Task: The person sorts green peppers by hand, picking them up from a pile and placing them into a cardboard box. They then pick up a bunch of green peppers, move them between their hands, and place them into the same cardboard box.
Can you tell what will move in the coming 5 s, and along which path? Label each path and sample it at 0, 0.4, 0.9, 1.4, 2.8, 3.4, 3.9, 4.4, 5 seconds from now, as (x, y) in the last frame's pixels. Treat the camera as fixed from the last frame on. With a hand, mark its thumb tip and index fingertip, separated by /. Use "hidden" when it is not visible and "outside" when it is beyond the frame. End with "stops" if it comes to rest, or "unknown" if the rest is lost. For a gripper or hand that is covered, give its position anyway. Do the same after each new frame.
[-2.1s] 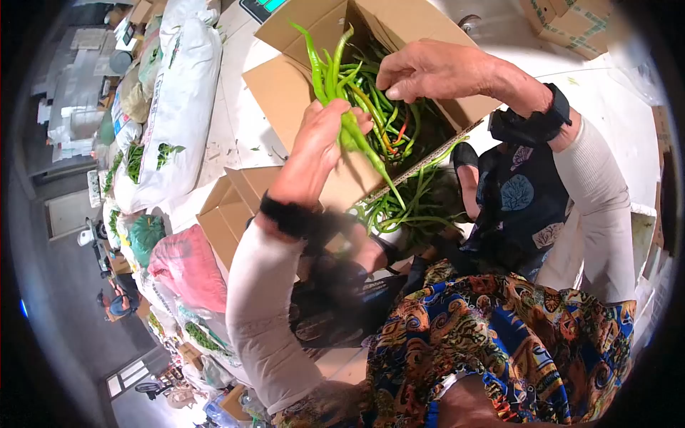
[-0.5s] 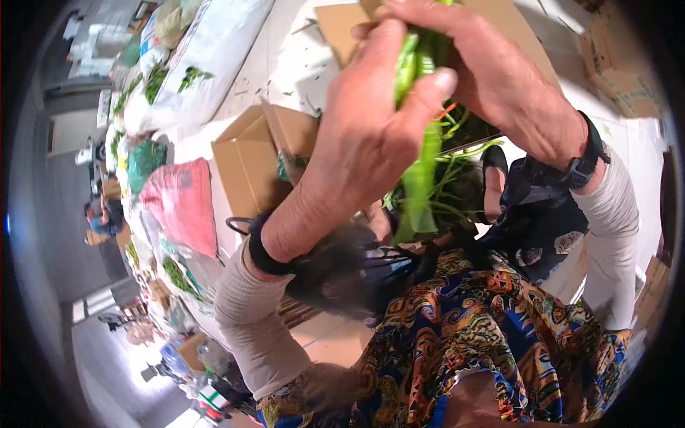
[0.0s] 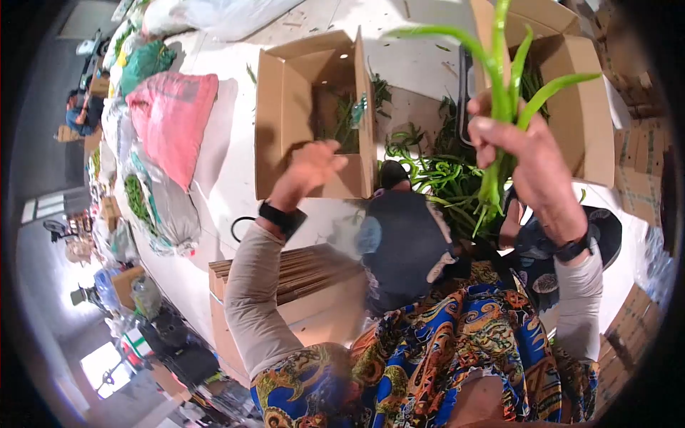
bunch of green peppers: (505, 118) (387, 110) (407, 127) (411, 130) (423, 97) (493, 119) (639, 205) (587, 212) (565, 236)
large bunch of green peppers: (345, 120) (345, 120) (345, 120) (345, 120) (337, 117) (331, 112) (262, 90) (492, 100) (595, 159)
open cardboard box: (316, 118) (311, 124) (321, 125) (327, 121) (330, 114) stops
yellow tape dispenser: hidden hidden hidden hidden hidden hidden (601, 212) (568, 210) (557, 215)
left hand: (340, 161)/(336, 151) (348, 164)/(340, 165) (351, 158)/(343, 143) (359, 138)/(333, 121) (354, 136)/(338, 118) (320, 144)/(318, 120) (248, 82)/(248, 72) (463, 43)/(426, 20) (566, 145)/(553, 114)
right hand: (481, 120)/(471, 110) (355, 109)/(371, 107) (389, 131)/(389, 133) (394, 131)/(398, 138) (411, 86)/(411, 88) (466, 124)/(461, 99) (648, 177)/(646, 177) (578, 220)/(584, 216) (561, 229)/(556, 234)

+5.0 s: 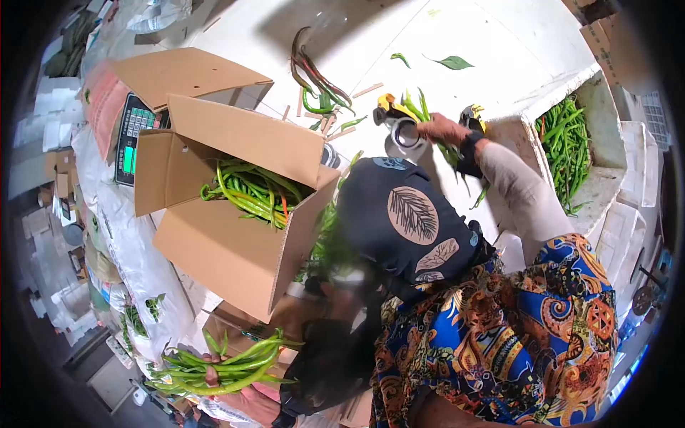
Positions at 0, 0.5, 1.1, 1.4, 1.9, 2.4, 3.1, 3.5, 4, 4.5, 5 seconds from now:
bunch of green peppers: (428, 120) (448, 124) hidden hidden hidden hidden hidden hidden hidden hidden hidden
large bunch of green peppers: (219, 367) (221, 369) (223, 376) (232, 378) (245, 359) (243, 361) (237, 376) (228, 396) (228, 396) (230, 391) (228, 384)
small bunch of green peppers: hidden hidden hidden hidden (257, 354) (253, 346) (269, 331) (288, 319) (288, 330) (276, 345) (239, 366)
yellow tape dispenser: (400, 123) (425, 151) hidden hidden hidden hidden hidden hidden hidden hidden hidden
left hand: (221, 371)/(210, 366) (223, 373)/(201, 362) (221, 382)/(210, 354) (226, 381)/(221, 351) (237, 356)/(230, 337) (227, 353)/(230, 336) (217, 380)/(196, 349) (218, 406)/(188, 375) (221, 407)/(190, 376) (220, 400)/(193, 364) (225, 384)/(206, 357)
right hand: (416, 128)/(421, 134) (435, 130)/(441, 129) (293, 171)/(286, 147) (293, 382)/(287, 367) (255, 357)/(261, 351) (245, 350)/(252, 344) (251, 335)/(251, 329) (285, 329)/(292, 326) (285, 342)/(286, 337) (275, 357)/(277, 347) (253, 386)/(242, 366)

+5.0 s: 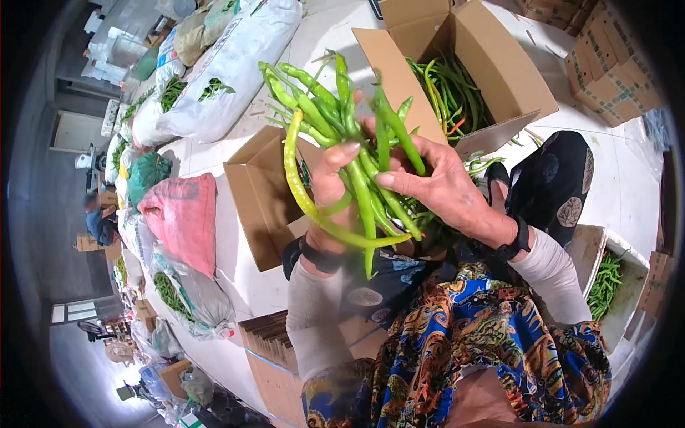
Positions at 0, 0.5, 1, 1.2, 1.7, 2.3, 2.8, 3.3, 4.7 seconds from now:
large bunch of green peppers: (342, 150) (355, 164) (377, 171) (369, 177) (350, 158) (338, 166) (336, 166) (333, 160) (358, 150)
small bunch of green peppers: (405, 144) (465, 120) (457, 109) (511, 75) (526, 123) (471, 172) (450, 174) (440, 180) (418, 160)
left hand: (350, 141)/(365, 103) (358, 174)/(384, 109) (380, 194)/(418, 163) (375, 186)/(403, 129) (353, 164)/(366, 108) (337, 163)/(351, 99) (330, 161)/(346, 99) (331, 159)/(346, 97) (362, 135)/(362, 119)
right hand: (384, 180)/(380, 156) (446, 116)/(426, 113) (421, 108)/(415, 104) (494, 21)/(487, 28) (499, 143)/(490, 136) (462, 178)/(443, 183) (439, 187)/(430, 193) (448, 185)/(444, 180) (401, 167)/(385, 158)

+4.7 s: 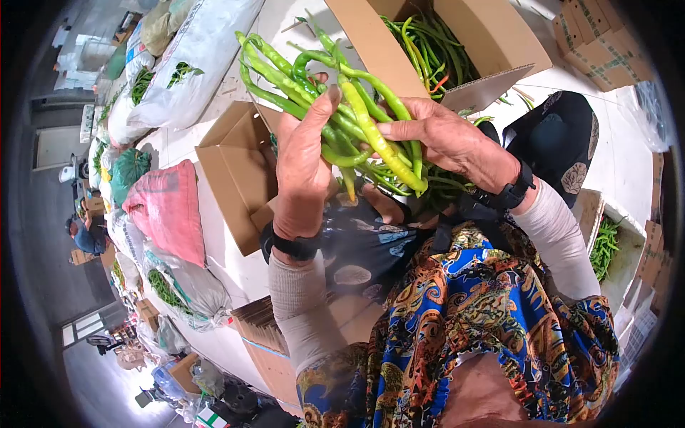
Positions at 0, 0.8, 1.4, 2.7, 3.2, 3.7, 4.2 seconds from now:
large bunch of green peppers: (326, 112) (310, 110) (305, 105) (284, 132) (279, 137) (280, 132) (304, 119)
small bunch of green peppers: (398, 118) (458, 102) (468, 76) (462, 101) (447, 101) (381, 149) (429, 118)
left hand: (330, 94)/(329, 78) (332, 104)/(329, 82) (328, 100)/(329, 78) (268, 103)/(288, 55) (252, 105)/(276, 57) (251, 98)/(264, 68) (300, 91)/(304, 70)
right hand: (378, 127)/(360, 119) (442, 107)/(428, 104) (453, 84)/(438, 88) (459, 132)/(452, 124) (429, 118)/(419, 111) (386, 173)/(380, 162) (410, 131)/(401, 125)

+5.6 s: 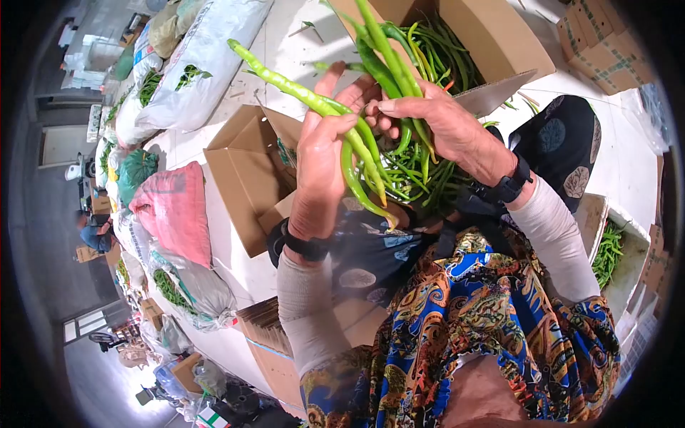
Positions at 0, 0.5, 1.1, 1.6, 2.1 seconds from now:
large bunch of green peppers: (340, 120) (352, 129) (341, 128) (342, 126) (342, 147)
small bunch of green peppers: (401, 86) (401, 90) (406, 100) (416, 97) (496, 66)
left hand: (352, 114)/(345, 66) (347, 112)/(351, 72) (298, 97)/(316, 55) (297, 100)/(317, 69) (342, 128)/(332, 116)
right hand: (387, 103)/(369, 95) (381, 108)/(371, 98) (386, 109)/(370, 90) (392, 101)/(384, 95) (456, 34)/(439, 10)

